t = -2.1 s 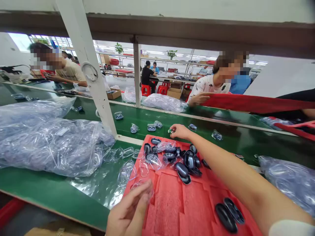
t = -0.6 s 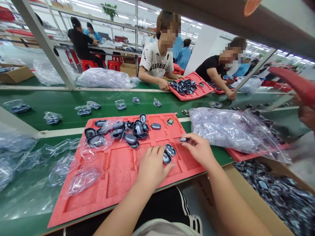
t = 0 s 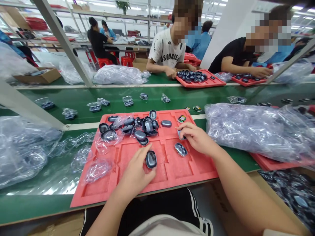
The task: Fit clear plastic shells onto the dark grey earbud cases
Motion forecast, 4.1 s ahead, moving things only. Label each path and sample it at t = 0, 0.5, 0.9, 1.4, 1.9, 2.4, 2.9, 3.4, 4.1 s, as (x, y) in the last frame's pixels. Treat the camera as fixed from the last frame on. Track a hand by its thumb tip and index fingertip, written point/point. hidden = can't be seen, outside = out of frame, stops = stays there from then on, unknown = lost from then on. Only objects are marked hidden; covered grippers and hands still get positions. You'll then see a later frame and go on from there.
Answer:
clear plastic shell: (97, 170) (97, 170) (98, 172) (104, 169) (127, 150) (137, 151) (141, 153) (143, 156) (139, 159)
grey earbud case insert: (181, 134) (162, 151) (182, 150) stops
left hand: (152, 165)/(152, 146) (146, 171)/(147, 151) (99, 178)/(101, 175) (89, 176)/(91, 176) (112, 160)/(106, 147) (131, 149)/(130, 147) (138, 150)/(136, 153) (140, 150)/(137, 157) (130, 152)/(129, 159)
right hand: (187, 135)/(181, 141) (156, 152)/(148, 151) (121, 163)/(116, 159) (116, 165)/(110, 158) (138, 146)/(128, 142) (146, 142)/(141, 143) (148, 146)/(147, 145) (149, 149)/(148, 150) (147, 147)/(148, 156)

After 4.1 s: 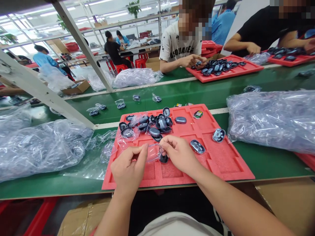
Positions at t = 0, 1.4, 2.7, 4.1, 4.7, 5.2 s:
clear plastic shell: (154, 153) (149, 164) (150, 170) (147, 172) (151, 176) (157, 153)
left hand: (145, 146)/(144, 152) (142, 152)/(143, 160) (142, 160)/(141, 163) (145, 159)/(144, 165) (150, 166)/(148, 170) (151, 155)/(152, 156)
right hand: (160, 142)/(161, 150) (154, 159)/(160, 164) (159, 164)/(162, 169) (164, 166)/(160, 172) (159, 168)/(165, 172) (162, 149)/(160, 143)

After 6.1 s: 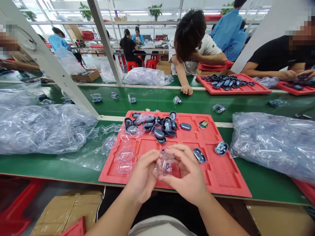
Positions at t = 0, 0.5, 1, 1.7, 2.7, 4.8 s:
dark grey earbud case: (166, 168) (165, 158) (189, 167) (149, 145) (131, 148) hidden
clear plastic shell: (164, 164) (191, 150) (187, 141) (165, 142) (143, 144) hidden
left hand: (161, 151)/(160, 160) (167, 168)/(166, 148) (180, 175)/(195, 159) (149, 144)/(153, 139) (131, 142)/(137, 146) unknown
right hand: (161, 175)/(164, 153) (187, 159)/(191, 139) (188, 138)/(189, 132) (168, 152)/(163, 135) (147, 153)/(141, 149) (140, 100)/(145, 100)

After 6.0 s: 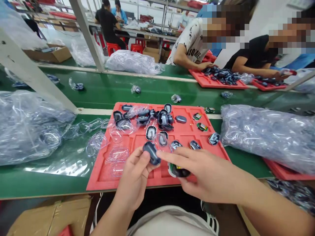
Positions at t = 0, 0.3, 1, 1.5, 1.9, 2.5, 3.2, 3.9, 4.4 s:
dark grey earbud case: (152, 153) (163, 157) (163, 153) (165, 156) (177, 162) (176, 162) (177, 156) (175, 157) (173, 155)
clear plastic shell: (160, 141) (169, 143) (171, 143) (170, 145) (184, 148) (182, 150) (181, 147) (176, 166) (174, 165)
grey earbud case insert with battery: (178, 170) (186, 172) (200, 166) (195, 168) (185, 161) (180, 163) (178, 154) hidden hidden
left hand: (148, 151)/(152, 151) (163, 154)/(164, 153) (163, 151)/(162, 152) (167, 156)/(164, 154) (183, 166)/(176, 158) (181, 171)/(172, 158) (175, 154)/(174, 145) (174, 159)/(171, 148) (168, 156)/(167, 148)
right hand: (186, 176)/(159, 155) (189, 177)/(166, 154) (205, 168)/(198, 165) (201, 166)/(197, 166) (193, 156)/(186, 154) (192, 159)/(183, 155) (195, 162)/(186, 165) (175, 159)/(175, 149) (177, 154)/(176, 149)

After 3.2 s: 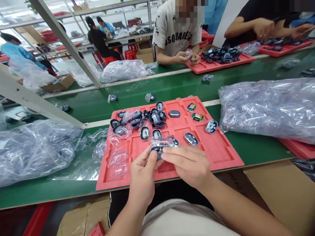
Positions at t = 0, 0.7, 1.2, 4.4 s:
clear plastic shell: (161, 142) (161, 160) (158, 159) hidden
left hand: (157, 150)/(158, 142) (157, 154)/(156, 144) (153, 152)/(152, 145) (154, 178)/(157, 173)
right hand: (175, 154)/(163, 158) (161, 154)/(159, 144) (161, 149)/(157, 145) (178, 125)/(175, 122)

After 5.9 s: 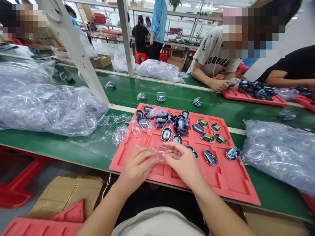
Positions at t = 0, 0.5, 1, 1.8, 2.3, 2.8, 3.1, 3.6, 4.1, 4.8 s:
clear plastic shell: (160, 154) (184, 147) (188, 158) (185, 154) (191, 160) (204, 168) (210, 158) (218, 135) (213, 138) (202, 155)
dark grey earbud case: (178, 140) (178, 140) (178, 140) (178, 140) (178, 140) (178, 140) (179, 142) (217, 163) (208, 158) (189, 151)
left hand: (152, 161)/(159, 160) (163, 161)/(167, 150) (179, 156)/(185, 156) (178, 152)/(182, 151) (183, 154)/(181, 151) (189, 147)/(188, 151) (178, 138)/(179, 139) (222, 171)/(219, 164) (216, 170)/(214, 151) (198, 157)/(195, 143)
right hand: (163, 155)/(163, 145) (190, 144)/(187, 138) (194, 149)/(192, 145) (180, 161)/(192, 140) (185, 168)/(202, 146) (196, 178)/(214, 160) (204, 165)/(216, 149) (226, 138)/(226, 129) (220, 140)/(221, 130) (200, 163)/(204, 145)

